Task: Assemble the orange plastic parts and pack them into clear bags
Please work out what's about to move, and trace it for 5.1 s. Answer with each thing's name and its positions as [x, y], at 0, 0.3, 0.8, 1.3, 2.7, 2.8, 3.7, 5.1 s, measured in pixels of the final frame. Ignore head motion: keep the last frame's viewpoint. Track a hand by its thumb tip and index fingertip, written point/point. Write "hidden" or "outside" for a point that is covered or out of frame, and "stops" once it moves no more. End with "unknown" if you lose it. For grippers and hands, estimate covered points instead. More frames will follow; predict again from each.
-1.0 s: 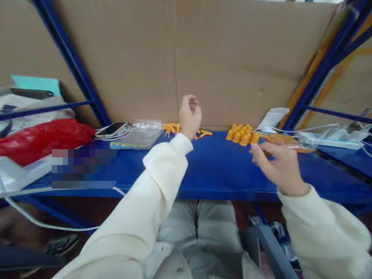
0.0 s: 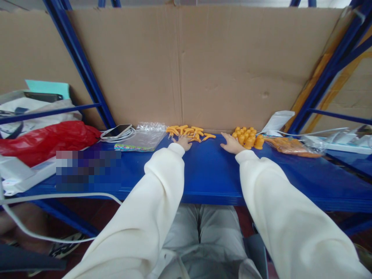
orange T-handle corkscrew: hidden hidden hidden [204, 140] [197, 133] stops
orange bell-shaped plastic sleeve: hidden hidden hidden hidden hidden hidden [232, 138] [223, 137]
left hand: [192, 144]/[194, 138] [194, 144]/[198, 138] [196, 140]/[201, 137] [210, 145]/[214, 147] [195, 137]/[198, 128] stops
right hand: [220, 144]/[219, 132] [218, 145]/[217, 134] [217, 143]/[215, 134] [209, 135]/[205, 138] [220, 129]/[217, 129] [226, 129]/[225, 125] [232, 138]/[230, 136] [220, 141]/[219, 136]

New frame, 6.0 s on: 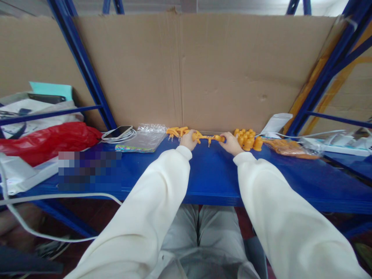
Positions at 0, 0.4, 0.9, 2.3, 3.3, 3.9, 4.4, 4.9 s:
orange bell-shaped plastic sleeve: [221, 139] [214, 137] stops
right hand: [220, 141]/[218, 137] [216, 140]/[213, 132] [211, 137]/[212, 133] [211, 136]/[215, 136] [211, 134]/[215, 135] [212, 130]/[217, 138] [216, 129]/[216, 137] unknown

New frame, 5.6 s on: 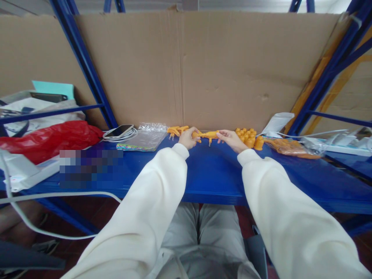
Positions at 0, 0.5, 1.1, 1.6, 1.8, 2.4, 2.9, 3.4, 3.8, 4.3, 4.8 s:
orange T-handle corkscrew: [196, 135] [196, 134] [195, 134] [196, 134] [196, 134] [196, 134] [197, 134] [198, 134] [216, 128] [223, 140] [223, 139]
orange bell-shaped plastic sleeve: [212, 134] [211, 135] [209, 135] [210, 135] [211, 135] [210, 136] [211, 136] [212, 137] [222, 135] [226, 143] [227, 146]
left hand: [198, 138]/[199, 134] [196, 138]/[198, 134] [195, 138]/[197, 134] [196, 137]/[198, 134] [196, 137]/[198, 133] [195, 137]/[198, 133] [195, 137]/[198, 133] [196, 139]/[198, 126] [196, 138]/[197, 129] [199, 141]/[202, 138] [206, 139]/[213, 138]
right hand: [213, 132]/[214, 134] [213, 131]/[213, 137] [209, 136]/[212, 135] [211, 133]/[213, 138] [211, 133]/[213, 138] [211, 133]/[212, 137] [211, 140]/[209, 130] [214, 140]/[211, 133] [222, 138]/[225, 138] [220, 143]/[227, 142] [231, 133]/[233, 134]

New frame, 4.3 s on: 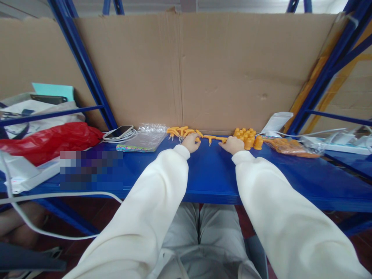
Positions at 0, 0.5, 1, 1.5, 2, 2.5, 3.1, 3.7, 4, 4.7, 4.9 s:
orange T-handle corkscrew: [210, 138] [210, 138] [216, 137] [218, 135] [198, 130] [202, 137] [198, 134] stops
orange bell-shaped plastic sleeve: hidden hidden hidden hidden hidden hidden hidden [236, 139] [231, 135] [220, 135] [217, 136]
left hand: [198, 141]/[201, 138] [206, 139]/[212, 138] [212, 138]/[215, 140] [209, 134]/[213, 135] [196, 134]/[196, 132] [199, 141]/[200, 140] [195, 140]/[196, 137] [196, 140]/[196, 136] stops
right hand: [220, 143]/[227, 141] [230, 133]/[232, 134] [238, 134]/[239, 131] [239, 137]/[240, 131] [238, 138]/[242, 133] [237, 141]/[238, 133] [236, 143]/[243, 131] [236, 144]/[238, 133] [232, 138]/[232, 132] [220, 138]/[216, 133] [217, 138]/[211, 133]

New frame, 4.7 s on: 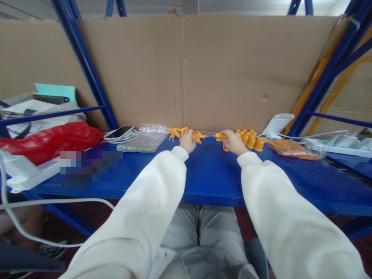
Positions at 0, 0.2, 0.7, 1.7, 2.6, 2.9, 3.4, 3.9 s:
orange bell-shaped plastic sleeve: [220, 136] [217, 138] [215, 136] stops
right hand: [221, 139]/[217, 134] [218, 140]/[212, 135] [216, 140]/[211, 129] [212, 137]/[213, 132] [212, 134]/[216, 136] [214, 131]/[218, 140] [213, 132]/[218, 138] [213, 134]/[216, 135]

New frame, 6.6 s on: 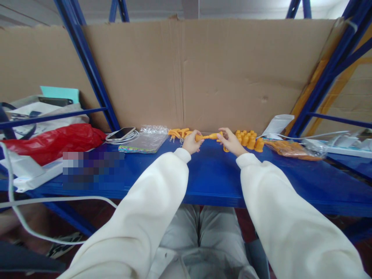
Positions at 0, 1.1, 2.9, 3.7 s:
orange T-handle corkscrew: [199, 138] [197, 137] [208, 135] [213, 141]
orange bell-shaped plastic sleeve: [215, 136] [212, 136] [218, 139] [220, 144]
left hand: [203, 141]/[202, 137] [200, 140]/[199, 136] [194, 141]/[198, 127] [198, 149]/[203, 145]
right hand: [215, 133]/[216, 131] [213, 134]/[214, 137] [213, 141]/[218, 143] [215, 147]/[217, 143]

